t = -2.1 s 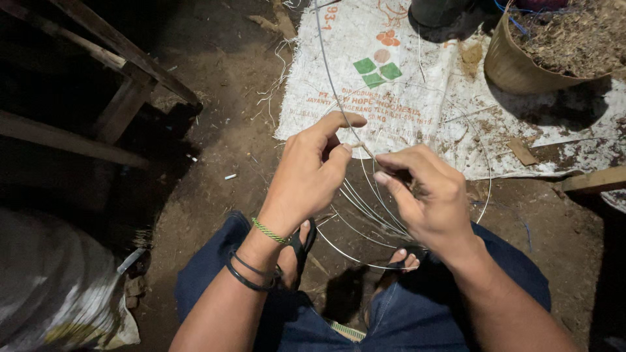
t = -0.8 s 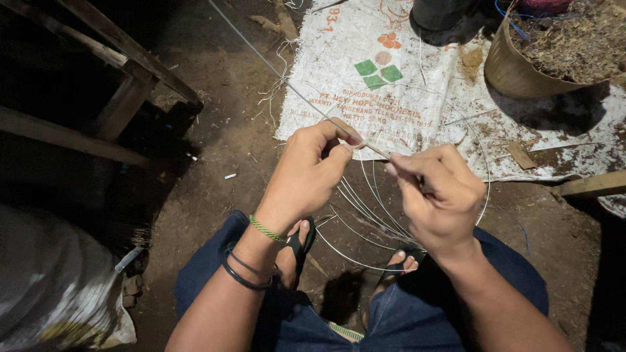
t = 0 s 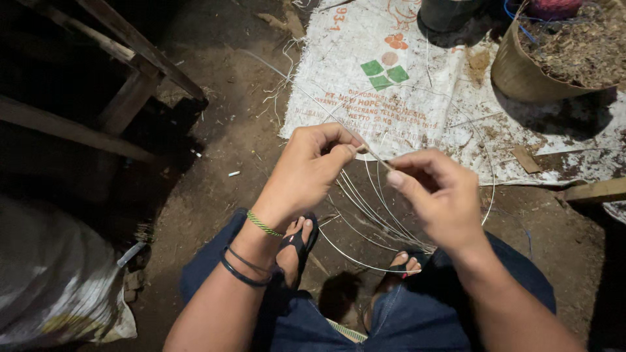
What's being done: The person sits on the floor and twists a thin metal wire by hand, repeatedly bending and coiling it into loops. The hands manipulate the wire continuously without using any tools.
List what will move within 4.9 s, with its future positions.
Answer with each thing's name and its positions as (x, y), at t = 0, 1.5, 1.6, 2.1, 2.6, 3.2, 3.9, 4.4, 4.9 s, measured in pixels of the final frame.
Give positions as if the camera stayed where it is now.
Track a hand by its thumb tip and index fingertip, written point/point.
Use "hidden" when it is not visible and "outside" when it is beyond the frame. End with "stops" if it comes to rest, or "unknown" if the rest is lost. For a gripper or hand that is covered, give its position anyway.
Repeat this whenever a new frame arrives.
thin metal wire with tan wrapping: (354, 136) (367, 136) (367, 135) (366, 131) (369, 140) (374, 137) (372, 131) (361, 138) (364, 137)
left hand: (354, 148)/(360, 149) (368, 141)/(365, 153) (370, 140)/(366, 152) (371, 140)/(369, 151) (374, 134)/(366, 149) (371, 135)/(370, 143) (368, 124)/(367, 136) (359, 126)/(355, 139) (362, 139)/(375, 148)
right hand: (394, 178)/(396, 167) (395, 179)/(405, 169) (402, 176)/(405, 165) (410, 172)/(401, 163) (398, 181)/(399, 165) (410, 166)/(394, 164) (404, 169)/(405, 171) (374, 179)/(382, 156) (414, 171)/(405, 165)

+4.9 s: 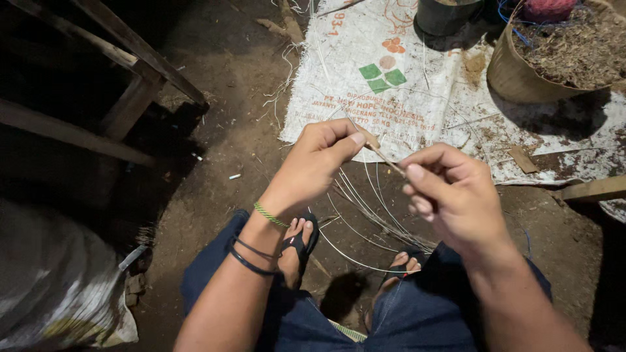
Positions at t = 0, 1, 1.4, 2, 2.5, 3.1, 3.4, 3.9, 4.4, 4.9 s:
thin metal wire with tan wrapping: (364, 137) (360, 139) (368, 129) (366, 137) (362, 137) (367, 123) (364, 137) (359, 131) (365, 141) (360, 135)
left hand: (361, 139)/(374, 148) (358, 124)/(351, 140) (365, 125)/(362, 144) (369, 126)/(362, 142) (360, 123)/(353, 141) (363, 122)/(374, 126) (361, 130)/(358, 141) (355, 121)/(353, 137) (369, 128)/(359, 142) (359, 121)/(353, 140)
right hand: (412, 169)/(404, 164) (397, 165)/(394, 155) (408, 159)/(413, 151) (396, 170)/(401, 159) (407, 170)/(403, 160) (408, 163)/(414, 151) (403, 174)/(407, 156) (396, 172)/(397, 161) (391, 179)/(377, 176) (422, 169)/(409, 152)

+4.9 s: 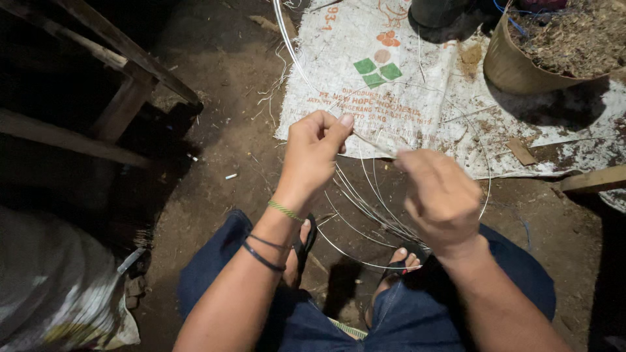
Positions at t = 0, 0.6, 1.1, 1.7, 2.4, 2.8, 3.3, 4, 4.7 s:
thin metal wire with tan wrapping: (352, 132) (336, 137) (332, 133) (342, 133) (332, 144) (338, 137) (348, 136) (346, 138) (357, 134)
left hand: (352, 117)/(346, 137) (337, 121)/(336, 139) (328, 122)/(323, 144) (335, 134)/(343, 144) (328, 140)/(334, 148) (335, 140)/(343, 144) (346, 143)/(355, 139) (344, 136)/(344, 150) (362, 145)/(369, 152)
right hand: (416, 165)/(401, 148) (395, 176)/(396, 165) (376, 176)/(384, 166) (398, 185)/(398, 174) (404, 194)/(391, 182) (403, 176)/(419, 165) (412, 170)/(428, 177) (389, 179)/(396, 163) (393, 171)/(389, 157)

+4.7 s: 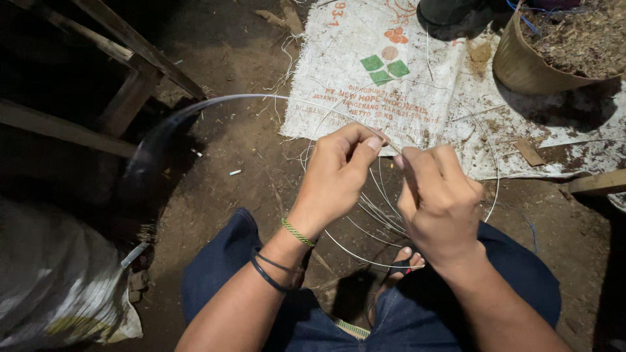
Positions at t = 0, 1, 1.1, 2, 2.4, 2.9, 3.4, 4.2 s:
thin metal wire with tan wrapping: (370, 128) (375, 126) (374, 126) (384, 127) (385, 128) (382, 127) (379, 120) (381, 114)
left hand: (375, 140)/(381, 147) (381, 142)/(388, 146) (381, 140)/(387, 145) (389, 143)/(396, 144) (383, 142)/(389, 133) (387, 146)/(393, 122) (385, 143)/(384, 110) (382, 138)/(382, 97)
right hand: (406, 167)/(403, 152) (408, 156)/(408, 148) (407, 155)/(409, 147) (410, 150)/(413, 145) (411, 152)/(408, 146) (407, 152)/(411, 145) (411, 147)/(409, 139) (413, 144)/(415, 141)

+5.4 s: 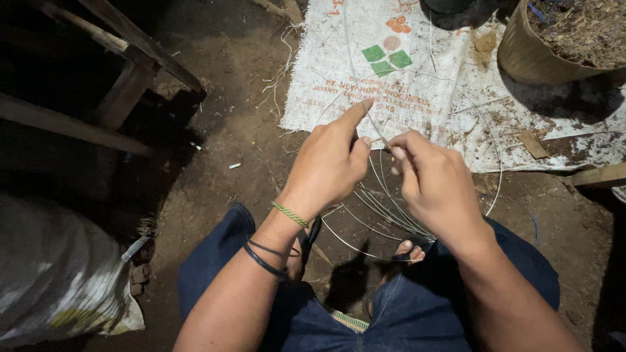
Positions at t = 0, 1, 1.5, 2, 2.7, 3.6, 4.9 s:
thin metal wire with tan wrapping: (372, 120) (373, 114) (372, 110) (375, 107) (380, 119) (392, 122) (416, 103)
left hand: (368, 137)/(372, 94) (366, 140)/(367, 97) (368, 136)/(366, 92) (375, 140)/(374, 86) (370, 147)/(376, 101) (385, 145)/(398, 102) (413, 120)/(414, 90)
right hand: (398, 151)/(391, 148) (402, 139)/(406, 134) (401, 142)/(403, 130) (401, 142)/(402, 132) (405, 144)/(403, 142) (418, 160)/(415, 147) (439, 129)/(439, 119)

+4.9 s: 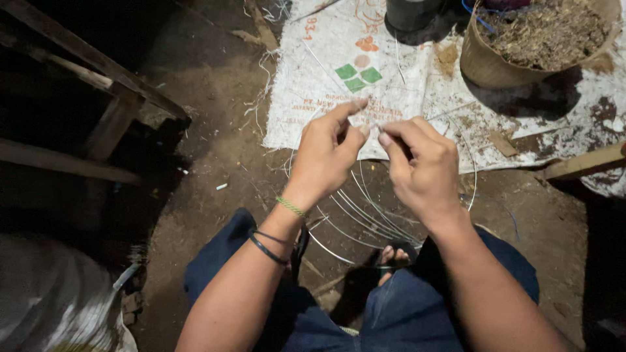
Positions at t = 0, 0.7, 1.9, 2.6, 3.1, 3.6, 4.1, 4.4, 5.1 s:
thin metal wire with tan wrapping: (364, 115) (368, 120) (344, 121) (355, 90) (371, 90) (358, 100) (346, 101) (350, 97) (351, 99)
left hand: (364, 131)/(363, 105) (370, 124)/(375, 108) (340, 130)/(341, 115) (351, 110)/(357, 80) (368, 111)/(377, 82) (350, 116)/(357, 82) (343, 116)/(348, 92) (350, 115)/(354, 89) (351, 112)/(358, 94)
right hand: (386, 137)/(385, 129) (386, 136)/(380, 118) (350, 141)/(357, 133) (366, 111)/(365, 98) (384, 108)/(391, 112) (369, 125)/(373, 119) (361, 121)/(353, 122) (365, 120)/(364, 113) (362, 126)/(361, 121)

